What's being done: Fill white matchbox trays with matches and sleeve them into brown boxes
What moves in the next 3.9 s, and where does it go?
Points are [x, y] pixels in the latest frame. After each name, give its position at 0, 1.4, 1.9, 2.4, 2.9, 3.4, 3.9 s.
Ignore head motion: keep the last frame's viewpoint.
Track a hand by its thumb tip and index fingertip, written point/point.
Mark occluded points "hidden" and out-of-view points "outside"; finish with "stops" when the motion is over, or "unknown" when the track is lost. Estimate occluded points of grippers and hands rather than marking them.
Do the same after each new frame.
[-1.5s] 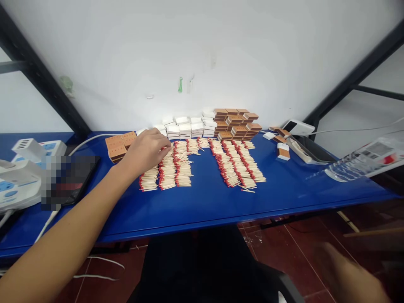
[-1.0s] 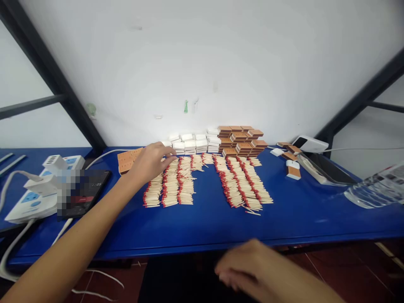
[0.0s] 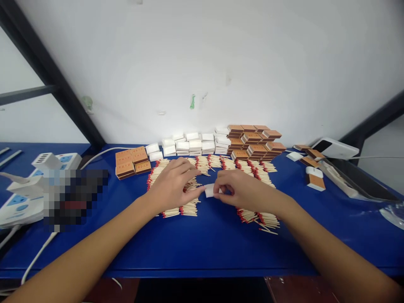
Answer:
red-tipped match: hidden [212, 174] [212, 176] [207, 189] hidden hidden hidden
red-tipped match: hidden hidden hidden hidden hidden [205, 175] [210, 184]
left hand: [204, 186]/[202, 177] [204, 196]/[202, 190] [202, 193]/[199, 186] [203, 193]/[199, 186] [204, 194]/[201, 188] stops
right hand: [217, 192]/[217, 197] [219, 175]/[222, 178] [220, 174]/[222, 178] [211, 186]/[213, 191] [211, 188]/[213, 192] [212, 174]/[213, 176] [215, 179]/[221, 184]

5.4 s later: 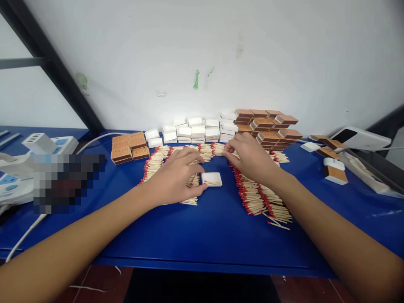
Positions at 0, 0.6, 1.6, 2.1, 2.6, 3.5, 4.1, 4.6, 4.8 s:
right hand: [222, 151]/[224, 156] [214, 154]/[215, 158] [218, 175]/[215, 179] [224, 156]/[223, 157] [221, 155]/[221, 157] [221, 156]/[222, 160] [212, 172]/[213, 178] [213, 173]/[213, 178] [215, 162]/[217, 166]

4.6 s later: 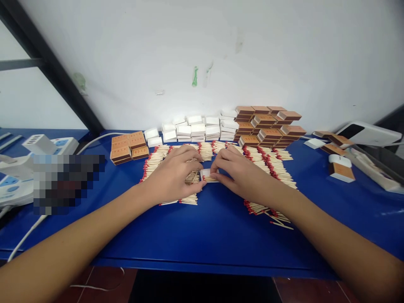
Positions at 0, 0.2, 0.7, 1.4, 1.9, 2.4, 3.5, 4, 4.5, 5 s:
red-tipped match: hidden hidden [210, 160] [211, 172] hidden hidden hidden hidden hidden hidden
red-tipped match: hidden hidden hidden hidden hidden hidden [218, 155] [218, 155] [220, 154] [209, 173]
right hand: [213, 171]/[214, 176] [216, 160]/[217, 165] [212, 159]/[215, 163] [217, 170]/[221, 174] [214, 161]/[210, 163] [214, 160]/[218, 164] [223, 154]/[224, 157] [222, 155]/[224, 157] [226, 150]/[227, 154] [210, 171]/[216, 174]

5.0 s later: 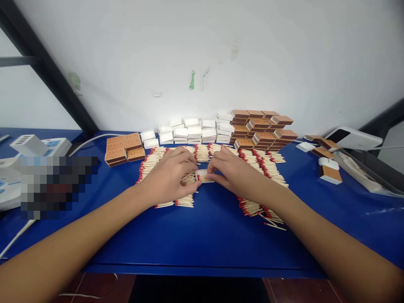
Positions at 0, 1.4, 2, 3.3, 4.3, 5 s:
right hand: [207, 173]/[212, 177] [220, 151]/[222, 157] [221, 155]/[224, 161] [240, 170]/[247, 172] [210, 179]/[213, 182] [241, 172]/[244, 173]

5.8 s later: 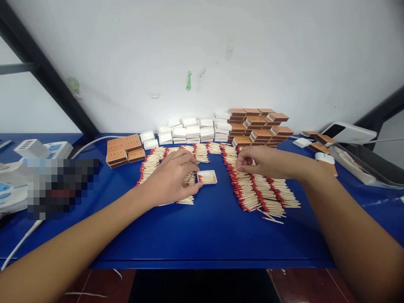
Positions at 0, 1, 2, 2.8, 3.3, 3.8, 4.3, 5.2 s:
right hand: [236, 171]/[242, 172] [239, 175]/[246, 175] [230, 166]/[236, 168] [210, 174]/[209, 177] [208, 162]/[210, 165] [216, 160]/[220, 165] [215, 161]/[217, 166] [215, 154]/[211, 156]

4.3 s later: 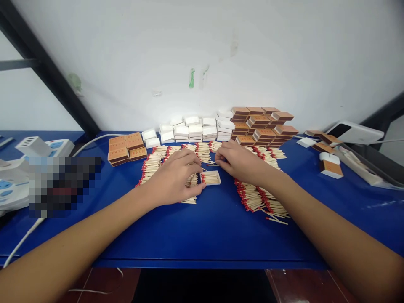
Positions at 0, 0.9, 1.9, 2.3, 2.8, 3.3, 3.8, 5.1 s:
white matchbox tray: [210, 178] [211, 177] [211, 178] [210, 177] [208, 174] [199, 157] [203, 163] [196, 153]
left hand: [205, 183]/[204, 176] [205, 183]/[203, 176] [204, 183]/[203, 175] [205, 182]/[204, 175] [200, 177]/[200, 173] [192, 161]/[192, 157] [195, 168]/[195, 162] [190, 156]/[188, 153]
right hand: [218, 160]/[220, 166] [218, 153]/[214, 155] [215, 165]/[218, 169] [212, 168]/[218, 172] [214, 161]/[216, 165] [208, 166]/[212, 170] [213, 163]/[216, 168] [204, 161]/[207, 164]

